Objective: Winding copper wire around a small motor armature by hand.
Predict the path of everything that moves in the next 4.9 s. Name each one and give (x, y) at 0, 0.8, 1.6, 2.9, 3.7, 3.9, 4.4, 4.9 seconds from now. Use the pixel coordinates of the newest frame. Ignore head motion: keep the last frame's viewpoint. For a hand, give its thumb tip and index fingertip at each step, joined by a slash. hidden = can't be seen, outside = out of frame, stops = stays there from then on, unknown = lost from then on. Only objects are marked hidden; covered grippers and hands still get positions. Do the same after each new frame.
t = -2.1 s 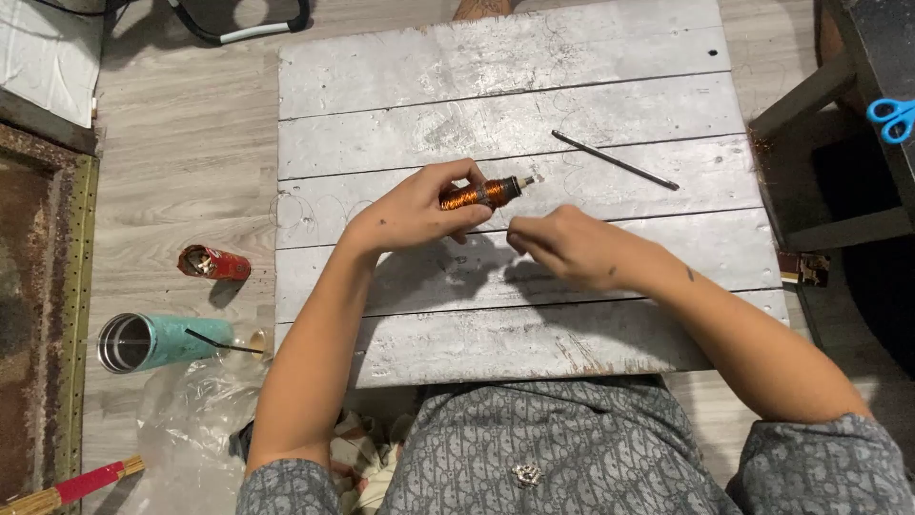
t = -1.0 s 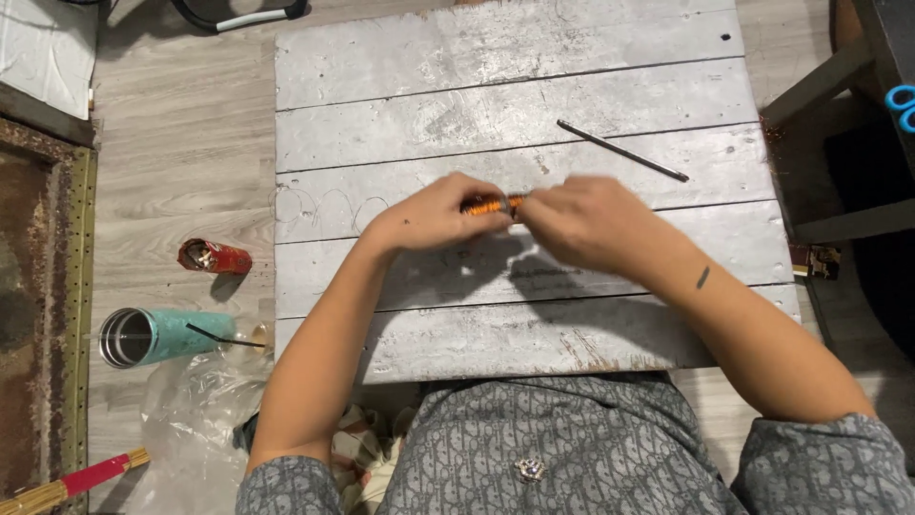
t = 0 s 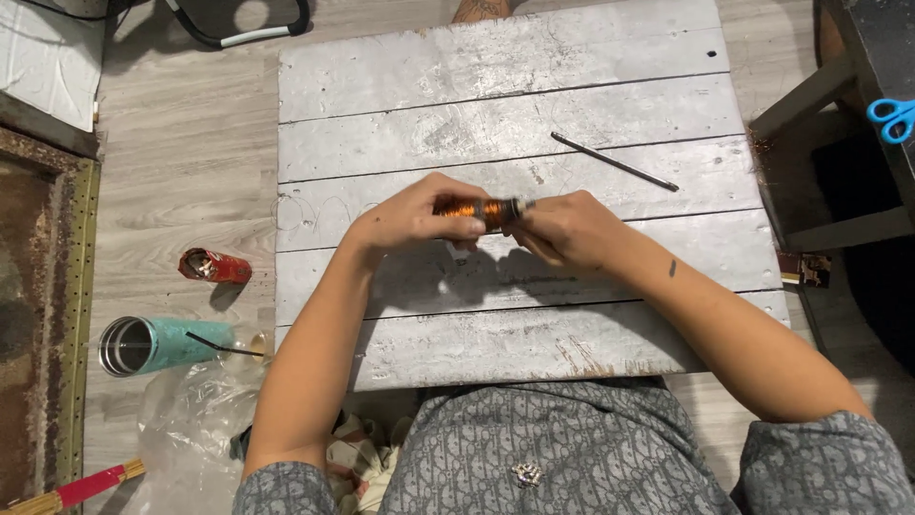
copper-wound motor armature: (480, 212) (489, 210) (493, 197) (493, 187) (498, 187) (496, 189) (501, 223) (500, 233)
thin copper wire strand: (509, 229) (522, 201) (507, 219) (514, 204) (514, 207) (519, 203) (514, 199) (523, 197)
left hand: (488, 226)/(498, 229) (500, 228)/(506, 232) (501, 216)/(488, 230) (497, 199)/(494, 218) (505, 195)/(494, 220) (497, 197)/(495, 222) (510, 237)/(494, 255) (498, 243)/(501, 259)
right hand: (517, 224)/(526, 235) (530, 208)/(537, 217) (517, 227)/(527, 229) (531, 212)/(530, 218) (542, 205)/(533, 214) (533, 205)/(513, 209) (533, 190)/(529, 199) (539, 191)/(530, 194)

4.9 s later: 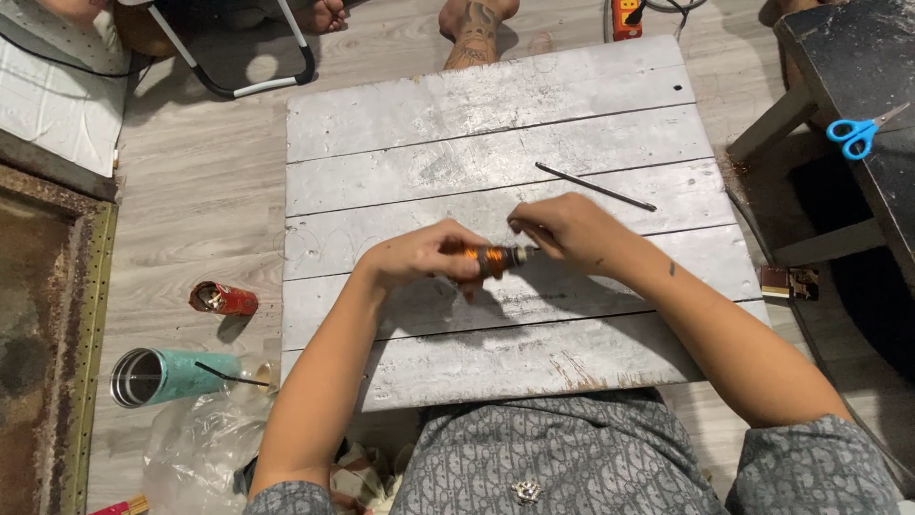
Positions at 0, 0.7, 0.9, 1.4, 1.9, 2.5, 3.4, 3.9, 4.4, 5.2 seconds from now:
copper-wound motor armature: (488, 257) (496, 271) (499, 271) (489, 230) (495, 265) (485, 215) (475, 209) (477, 226) (487, 256) (467, 219)
thin copper wire strand: (509, 225) (505, 244) (510, 231) (522, 240) (511, 225) (502, 230) (499, 236) (498, 245) (504, 228) (494, 261)
left hand: (485, 266)/(489, 282) (497, 280)/(496, 294) (511, 288)/(491, 301) (493, 235)/(497, 256) (502, 274)/(493, 285) (494, 216)/(478, 243) (486, 217)/(482, 235) (489, 245)/(490, 253) (499, 274)/(494, 276) (479, 231)/(471, 247)
right hand: (523, 218)/(515, 222) (523, 240)/(520, 247) (527, 210)/(527, 222) (521, 244)/(534, 255) (520, 215)/(533, 227) (527, 241)/(522, 240) (519, 237)/(514, 244) (512, 243)/(519, 253) (524, 222)/(521, 231) (516, 266)/(502, 261)

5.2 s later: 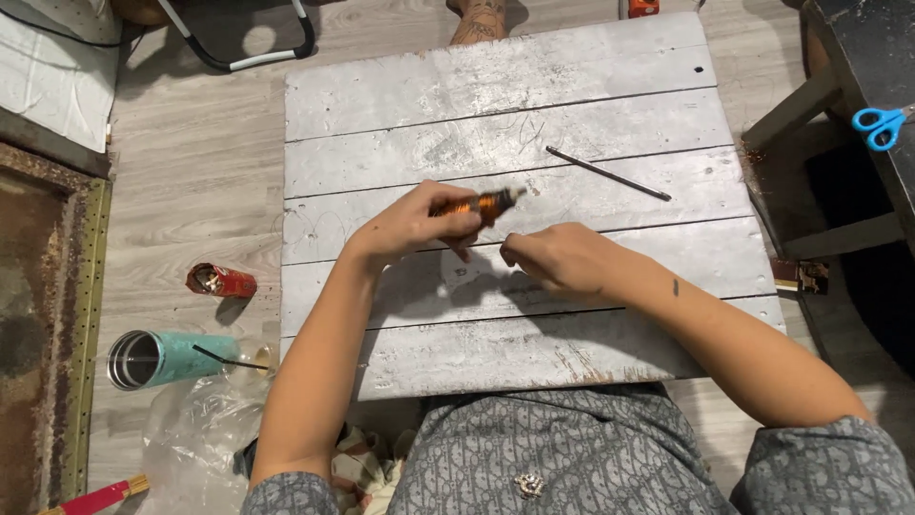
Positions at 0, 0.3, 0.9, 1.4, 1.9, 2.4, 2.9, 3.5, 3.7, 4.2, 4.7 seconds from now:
copper-wound motor armature: (476, 205) (486, 262) (488, 258) (483, 242) (479, 229) (473, 194) (487, 176) (479, 178) (482, 182) (467, 173) (406, 151)
thin copper wire strand: (502, 249) (509, 232) (505, 230) (504, 219) (548, 167) (500, 190) (521, 182) (543, 144) (538, 137) (554, 139) (684, 98)
left hand: (489, 217)/(479, 234) (493, 277)/(486, 280) (496, 278)/(488, 280) (488, 261)/(497, 253) (492, 251)/(491, 247) (493, 196)/(493, 212) (507, 181)/(515, 181) (484, 162)/(502, 171) (488, 167)/(503, 176) (470, 156)/(489, 157) (386, 126)/(415, 117)
right hand: (525, 255)/(510, 249) (538, 224)/(534, 235) (517, 226)/(529, 231) (524, 224)/(519, 226) (503, 222)/(523, 222) (509, 198)/(512, 200) (523, 190)/(518, 187) (551, 171)/(562, 121) (530, 187)/(540, 112) (565, 155)/(558, 88) (701, 107)/(693, 93)

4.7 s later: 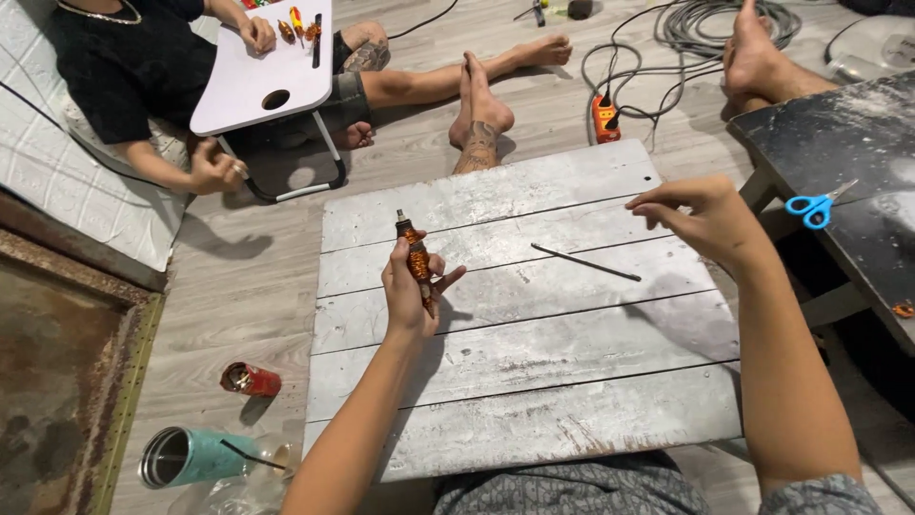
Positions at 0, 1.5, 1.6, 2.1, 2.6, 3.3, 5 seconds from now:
copper-wound motor armature: (416, 257) (434, 263) (433, 261) (416, 258) (384, 254) (317, 248) (173, 262)
thin copper wire strand: (626, 209) (480, 209) (454, 215) (470, 237) (525, 244) (614, 171) hidden
left hand: (400, 240)/(423, 232) (425, 245)/(444, 245) (426, 245)/(447, 245) (404, 242)/(428, 239) (360, 234)/(385, 228) (289, 236)/(313, 221) (139, 257)/(163, 239)
right hand: (640, 215)/(632, 205) (517, 221)/(476, 195) (486, 218)/(439, 203) (484, 237)/(474, 241) (535, 240)/(530, 242) (627, 168)/(619, 171) (871, 142)/(857, 146)

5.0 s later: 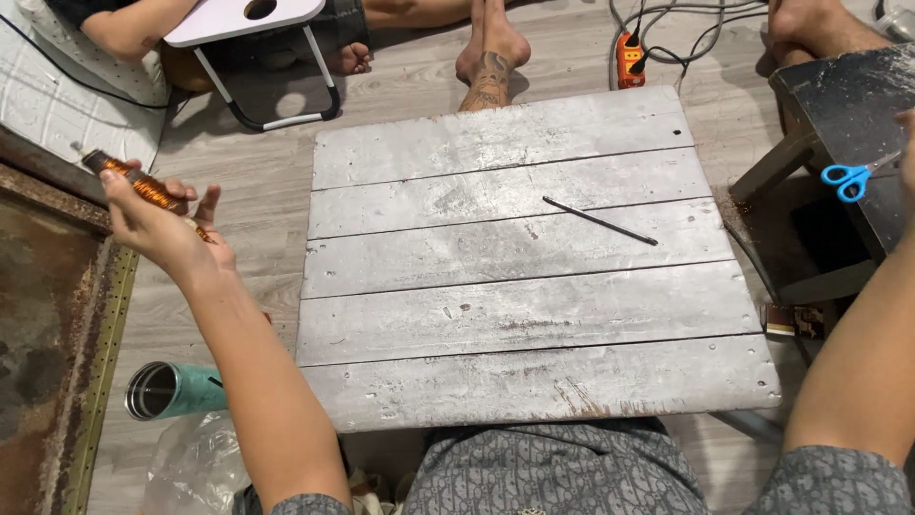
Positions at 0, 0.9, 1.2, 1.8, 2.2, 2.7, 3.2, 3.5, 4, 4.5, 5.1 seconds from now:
copper-wound motor armature: (143, 186) (356, 159) (371, 164) (425, 205) (472, 229) (473, 232) (490, 266) (467, 230) (483, 259) stops
thin copper wire strand: hidden (485, 247) (567, 231) (588, 254) (494, 242) (507, 260) (506, 248) (495, 268) (505, 252) (518, 274) (506, 246)
left hand: (101, 177)/(130, 158) (353, 145)/(375, 153) (376, 152)/(386, 162) (447, 202)/(429, 201) (496, 234)/(479, 219) (492, 242)/(480, 236) (507, 283)/(480, 281) (482, 237)/(460, 261) (492, 270)/(482, 276) (503, 265)/(498, 282) (506, 255)/(512, 248)
right hand: (914, 116)/(896, 119) (491, 250)/(491, 250) (573, 228)/(579, 238) (603, 263)/(595, 247) (500, 252)/(498, 247) (523, 249)/(507, 262) (528, 246)/(521, 250) (507, 270)/(503, 281) (525, 253)/(516, 253) (520, 269)/(522, 282) (519, 247)/(525, 253)

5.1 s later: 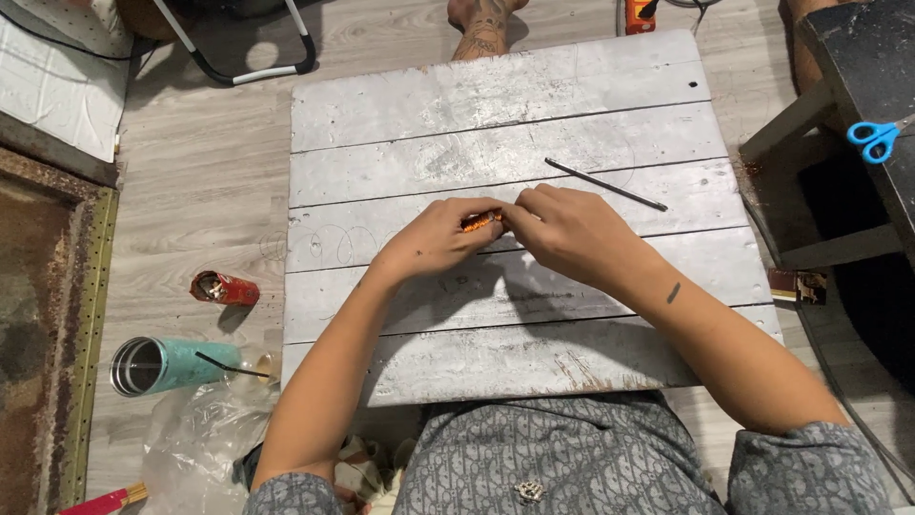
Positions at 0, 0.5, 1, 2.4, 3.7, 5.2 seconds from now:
copper-wound motor armature: (482, 222) (486, 202) (493, 213) (500, 211) (502, 214) (511, 228)
thin copper wire strand: (502, 212) (523, 185) (521, 202) (537, 183) (538, 189) (518, 212)
left hand: (503, 222)/(509, 212) (507, 200)/(511, 189) (511, 210)/(510, 203) (512, 218)/(506, 199) (515, 221)/(508, 203) (504, 212)/(511, 212)
right hand: (517, 212)/(523, 219) (536, 185)/(523, 180) (530, 204)/(531, 201) (564, 174)/(541, 174) (567, 182)/(552, 179) (531, 205)/(518, 208)

